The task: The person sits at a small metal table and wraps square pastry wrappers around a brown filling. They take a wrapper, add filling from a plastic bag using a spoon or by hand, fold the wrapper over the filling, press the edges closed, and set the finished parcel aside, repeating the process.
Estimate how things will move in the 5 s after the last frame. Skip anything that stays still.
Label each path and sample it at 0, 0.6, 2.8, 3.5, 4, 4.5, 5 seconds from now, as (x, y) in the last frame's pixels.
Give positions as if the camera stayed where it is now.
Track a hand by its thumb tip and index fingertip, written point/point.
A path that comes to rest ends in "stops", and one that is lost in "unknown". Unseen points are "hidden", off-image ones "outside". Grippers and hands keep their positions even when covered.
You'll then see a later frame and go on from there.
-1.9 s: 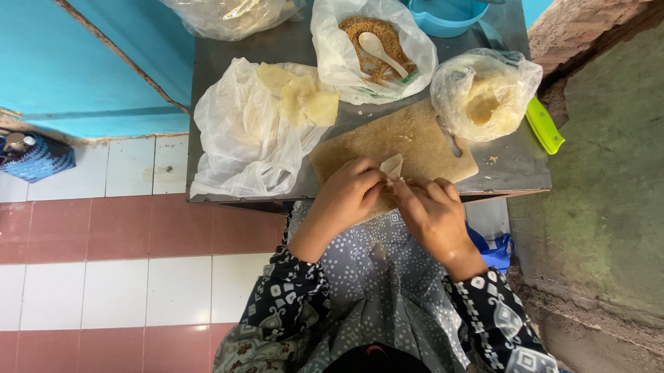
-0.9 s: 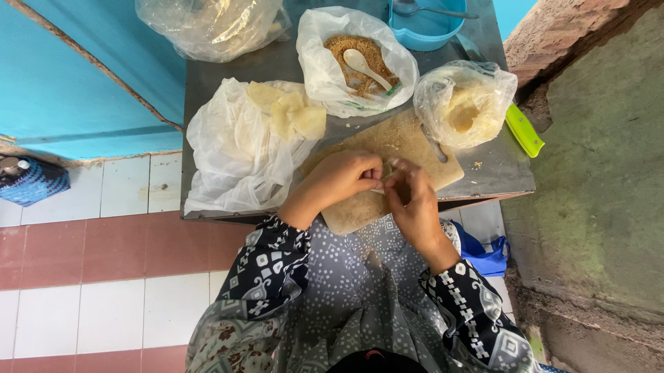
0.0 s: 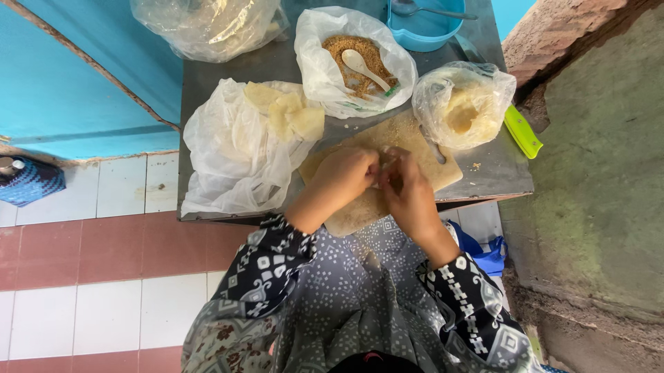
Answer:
pale square pastry wrapper: hidden hidden hidden (281, 125) (293, 129) (364, 152) (372, 171)
pale square pastry wrapper: hidden hidden hidden (279, 128) (285, 143) (263, 146) (240, 149)
left hand: (375, 176)/(372, 174) (369, 187)/(363, 187) (245, 101)/(242, 88) (267, 123)/(274, 115) (262, 141)/(270, 135) (264, 156)/(252, 120) (364, 169)/(362, 160)
right hand: (384, 179)/(391, 149) (381, 191)/(386, 163) outside (280, 122)/(283, 57) (311, 138)/(326, 96) (378, 145)/(383, 105) (411, 163)/(421, 135)

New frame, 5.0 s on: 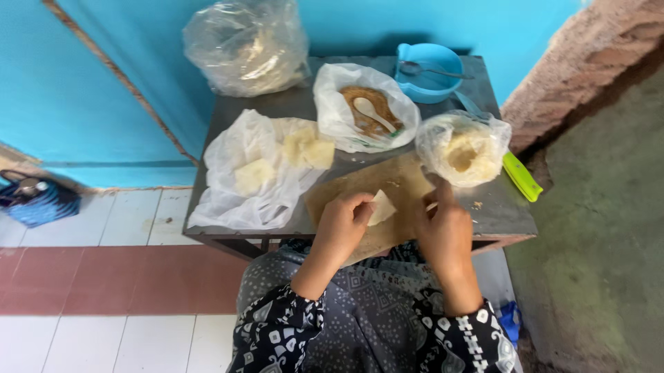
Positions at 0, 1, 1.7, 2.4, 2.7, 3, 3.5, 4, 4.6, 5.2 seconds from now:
white plastic soup spoon: (372, 113) (372, 113) (372, 113) (370, 113) (370, 113) (374, 116) (385, 102) (391, 108) (395, 120) (407, 224)
pale square pastry wrapper: (380, 208) (376, 220) stops
left hand: (372, 205)/(371, 197) (360, 225)/(352, 199) (361, 227)/(352, 223) (364, 225)/(356, 223) (363, 225)/(357, 223) (364, 225)/(357, 223) (365, 226)/(357, 224) (363, 227)/(356, 226) stops
right hand: (419, 201)/(428, 176) (412, 229)/(378, 203) (412, 220)/(378, 192) (394, 115)/(387, 79) (390, 112)/(380, 80) (394, 119)/(382, 87) (399, 102)/(391, 67) (402, 109)/(409, 84) (407, 123)/(417, 103) (436, 241)/(457, 222)

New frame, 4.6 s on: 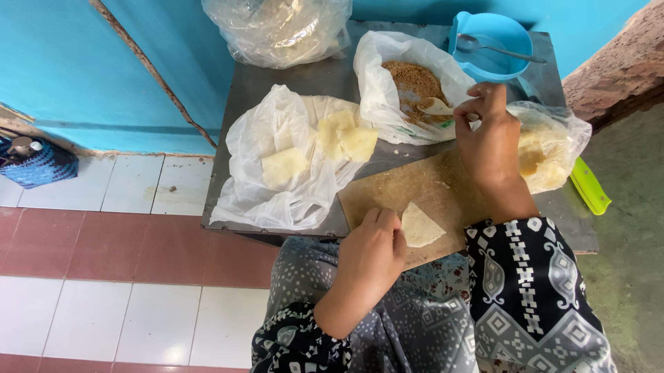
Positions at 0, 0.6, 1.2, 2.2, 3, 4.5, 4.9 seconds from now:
white plastic soup spoon: (446, 109) (455, 236) (446, 250) (452, 192) (458, 193) stops
right hand: (460, 114)/(478, 92) (486, 255)/(517, 240) (465, 302)/(454, 282) (470, 203)/(489, 180) (422, 233)/(436, 192) (419, 224)/(426, 194) (417, 240)/(424, 210)

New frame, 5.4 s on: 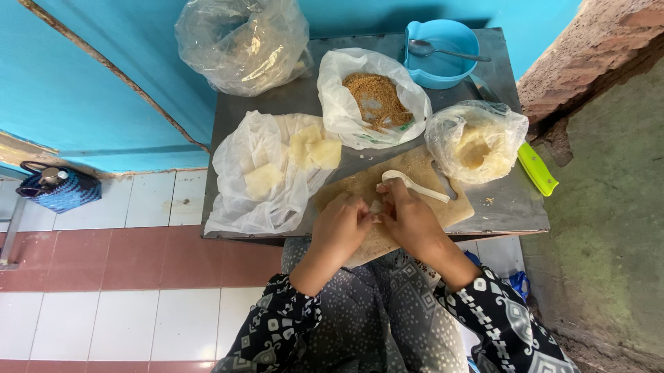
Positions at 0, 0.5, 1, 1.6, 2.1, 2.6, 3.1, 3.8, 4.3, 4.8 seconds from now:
pale square pastry wrapper: (325, 153) (325, 153) (325, 153) (325, 153) (325, 153) (325, 153) (357, 166) (401, 220) (386, 219) (386, 218)
left hand: (369, 215)/(363, 213) (371, 224)/(365, 217) (371, 231)/(363, 196) (311, 187)/(299, 158) (239, 149)/(237, 137) (248, 152)/(246, 152) (325, 165)/(340, 166) (387, 211)/(392, 207) (374, 221)/(368, 210) (370, 221)/(364, 209)
right hand: (383, 214)/(385, 189) (382, 223)/(386, 206) (390, 227)/(388, 194) (383, 213)/(379, 179) (332, 105)/(328, 59) (266, 39)/outside (359, 151)/(368, 97) (414, 213)/(420, 174) (466, 176)/(474, 149) (430, 213)/(420, 189)

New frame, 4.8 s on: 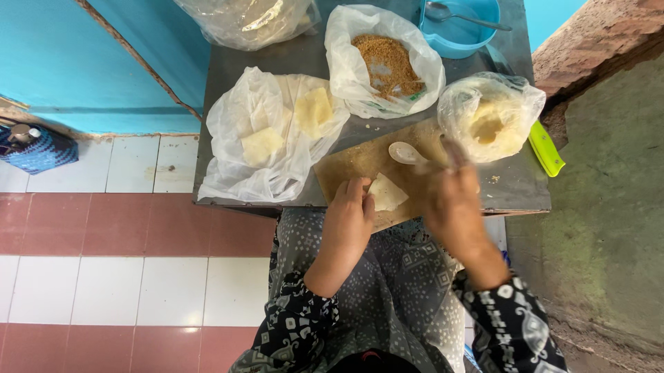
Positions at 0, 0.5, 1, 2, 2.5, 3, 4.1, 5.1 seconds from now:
white plastic soup spoon: (415, 159) (415, 159) (426, 156) (399, 48) (412, 185) (396, 187) (435, 148) (437, 151)
left hand: (370, 195)/(365, 182) (372, 194)/(366, 182) (373, 194)/(364, 193) (374, 191)/(370, 179) (366, 198)/(364, 182) (368, 198)/(363, 179) (379, 194)/(376, 167) (379, 201)/(378, 194)
right hand: (433, 190)/(425, 164) (410, 195)/(389, 164) (438, 168)/(443, 133) (420, 66)/(418, 19) (442, 202)/(445, 180) (431, 216)/(394, 170) (444, 163)/(453, 124) (389, 199)/(384, 164)

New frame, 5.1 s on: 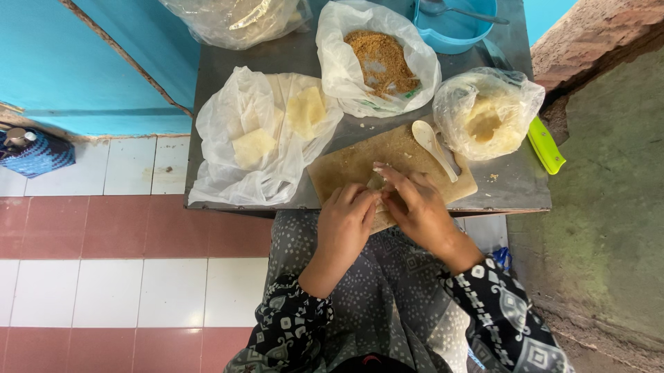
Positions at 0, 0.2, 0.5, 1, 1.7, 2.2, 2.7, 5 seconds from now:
left hand: (375, 202)/(374, 194) (375, 203)/(373, 196) (378, 219)/(376, 199) (376, 194)/(369, 191) (372, 194)/(365, 192) (370, 200)/(366, 193) (366, 190)/(356, 192) (247, 146)/(235, 131)
right hand: (385, 199)/(379, 164) (395, 209)/(386, 176) (391, 196)/(402, 164) (387, 196)/(405, 159) (379, 192)/(380, 164) (382, 202)/(380, 172) (375, 193)/(383, 151) unknown

